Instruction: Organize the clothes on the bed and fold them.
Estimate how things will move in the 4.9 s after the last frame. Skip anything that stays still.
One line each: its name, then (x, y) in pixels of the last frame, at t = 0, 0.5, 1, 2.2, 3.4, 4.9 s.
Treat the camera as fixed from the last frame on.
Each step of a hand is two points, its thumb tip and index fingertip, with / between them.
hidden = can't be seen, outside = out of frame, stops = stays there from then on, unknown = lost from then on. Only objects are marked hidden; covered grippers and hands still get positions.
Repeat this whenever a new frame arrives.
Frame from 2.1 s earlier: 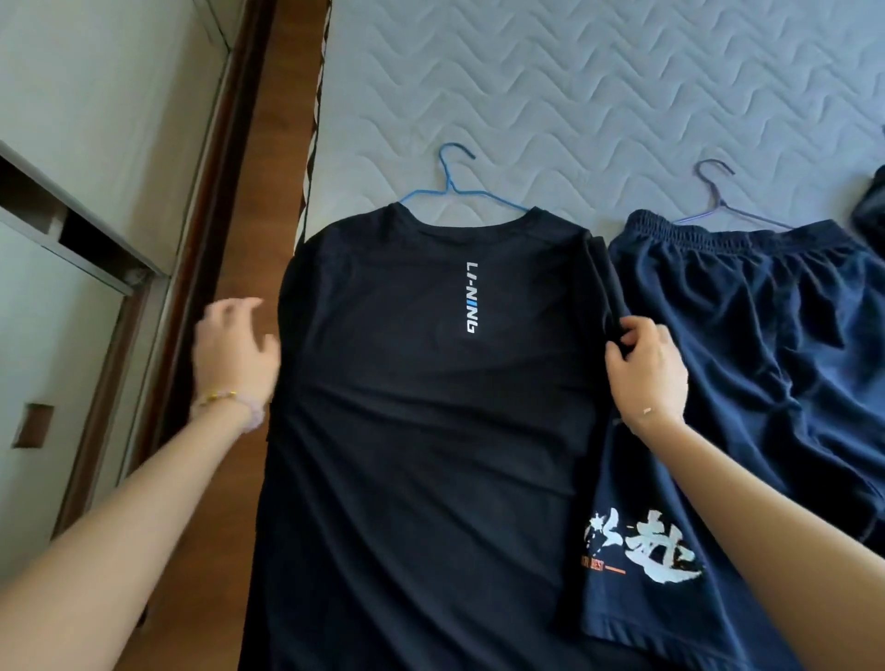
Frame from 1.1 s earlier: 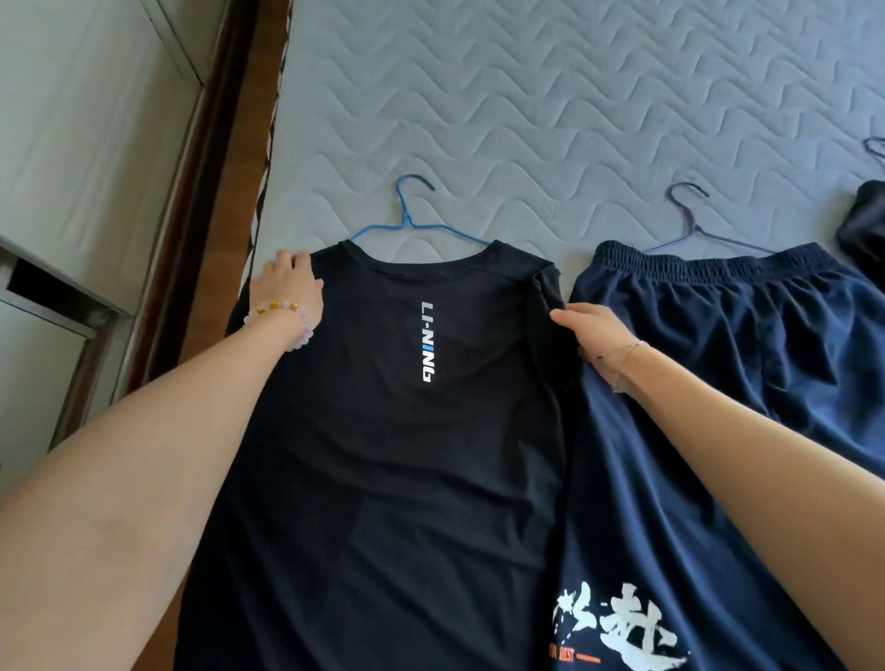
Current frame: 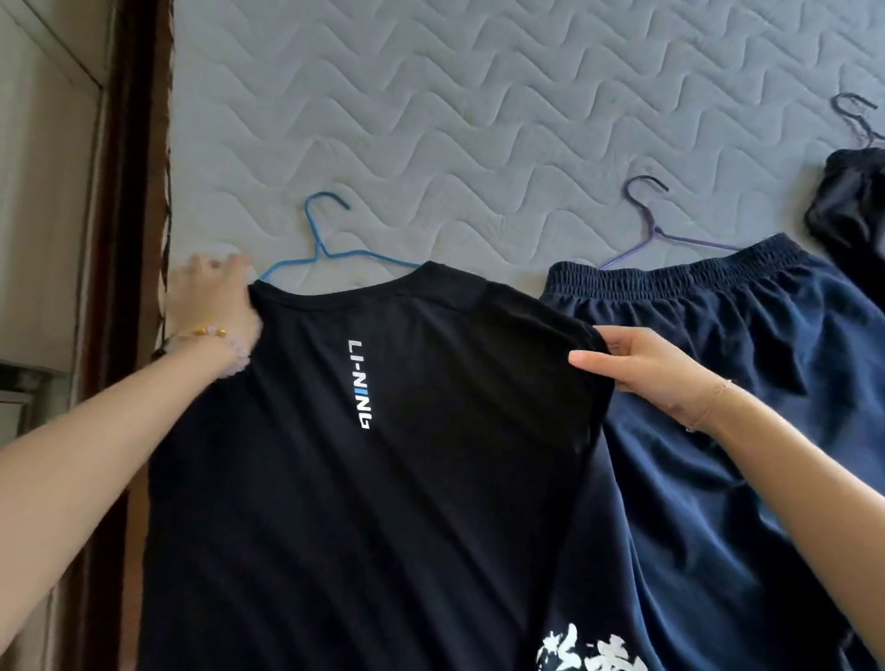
black Li-Ning T-shirt on blue hanger: (362, 505) (348, 532) (339, 573) (374, 621) (396, 496) (694, 489)
left hand: (239, 305)/(243, 269) (447, 379)/(465, 383) (335, 506)/(350, 481) (416, 444)/(434, 446) (408, 237)/(409, 233) outside
right hand: (559, 360)/(551, 353) (522, 463)/(513, 431) outside (579, 543)/(551, 539) (686, 447)/(680, 452) outside

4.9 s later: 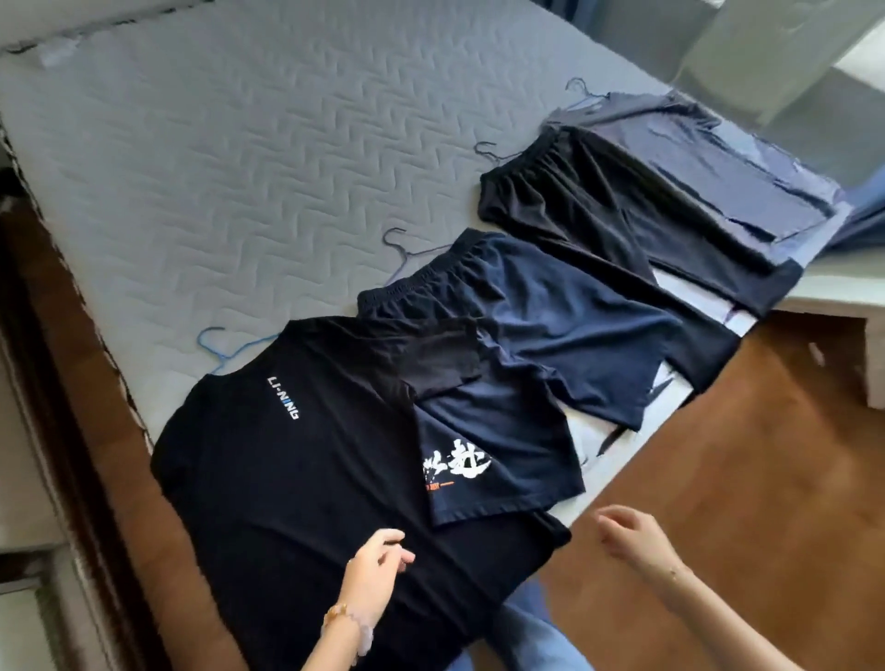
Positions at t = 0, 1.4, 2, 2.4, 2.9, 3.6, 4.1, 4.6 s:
dark long trousers on purple hanger: (608, 221) (608, 221) (608, 221) (611, 237) (621, 240) (628, 244) (638, 245) (619, 252)
left hand: (391, 552)/(406, 539) (723, 383)/(742, 381) (736, 315)/(715, 322) (725, 335)/(706, 338) (679, 380)/(674, 379) (703, 408)/(695, 409) (689, 428)/(669, 426) (763, 317)/(750, 314)
right hand: (593, 519)/(582, 523) outside (787, 301)/(785, 299) (688, 315)/(683, 313) (675, 339)/(669, 344) (742, 364)/(733, 361) (763, 358)/(754, 365) (801, 274)/(795, 269)

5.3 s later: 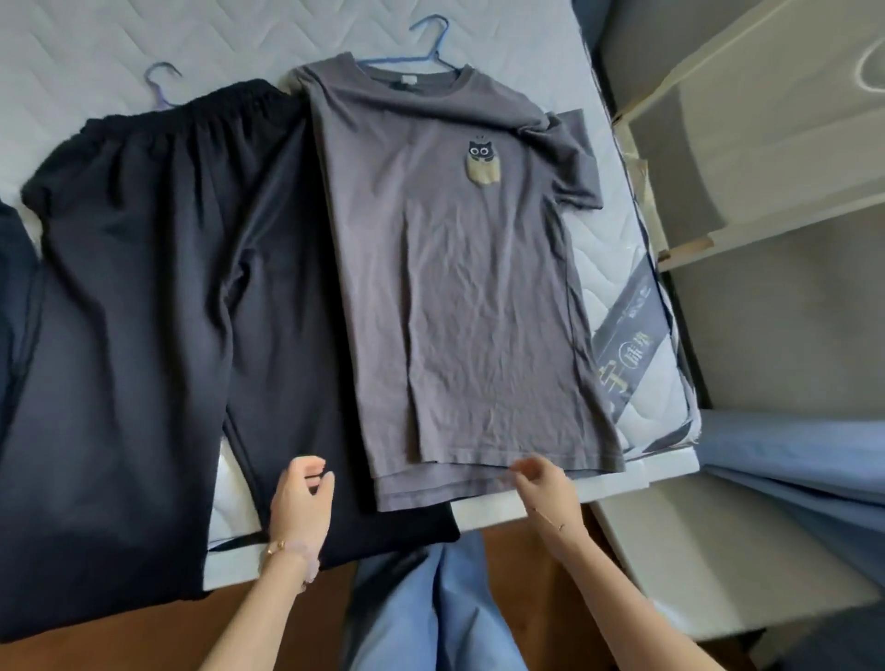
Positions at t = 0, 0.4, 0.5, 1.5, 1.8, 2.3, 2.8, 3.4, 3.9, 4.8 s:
gray cat-print T-shirt on blue hanger: (463, 277) (460, 283) (461, 286) (495, 270) (489, 289) (505, 312) (498, 319) (522, 304) (514, 308) (517, 310)
left hand: (322, 478)/(318, 466) (395, 394)/(379, 400) (399, 398)/(393, 402) (422, 414)/(401, 420) (352, 477)/(348, 477) (376, 522)/(372, 536) (397, 327)/(387, 331) (392, 304)/(387, 306) (376, 201)/(364, 217) (421, 114)/(403, 106)
right hand: (514, 478)/(505, 474) (576, 390)/(593, 382) (573, 390)/(584, 392) (696, 341)/(699, 357) (693, 397)/(710, 418) (714, 450)/(724, 454) (635, 226)/(637, 229) (670, 189)/(677, 189) (590, 147)/(596, 128) (567, 102)/(569, 104)

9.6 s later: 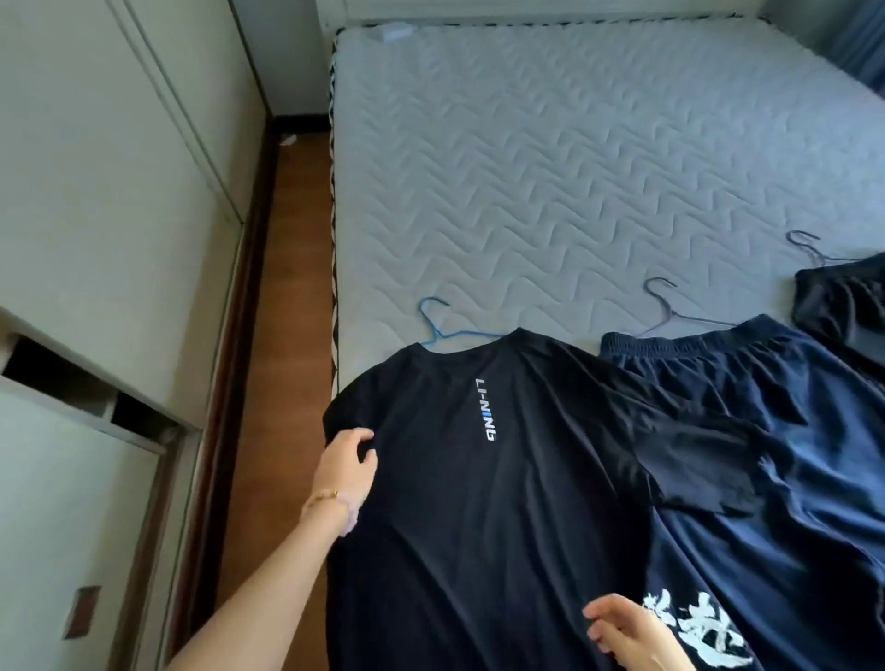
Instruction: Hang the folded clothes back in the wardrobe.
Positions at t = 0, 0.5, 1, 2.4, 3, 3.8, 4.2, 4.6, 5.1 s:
black Li-Ning T-shirt on blue hanger: (491, 519) (485, 503) (504, 571) hidden outside outside outside outside outside
left hand: (368, 446)/(372, 430) (383, 384)/(374, 378) (345, 386)/(336, 411) unknown
right hand: (596, 632)/(584, 614) (664, 613)/(643, 582) outside unknown

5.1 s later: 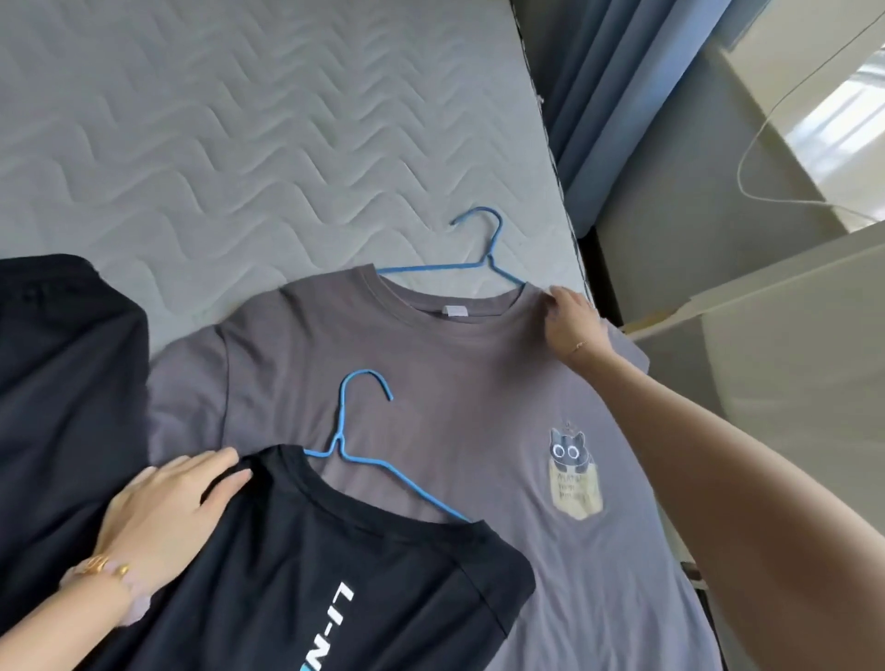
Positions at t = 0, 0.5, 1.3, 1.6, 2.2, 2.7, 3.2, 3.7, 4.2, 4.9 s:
left hand: (235, 476)/(231, 475) (241, 456)/(240, 443) unknown
right hand: (552, 316)/(550, 290) (593, 333)/(592, 342) unknown

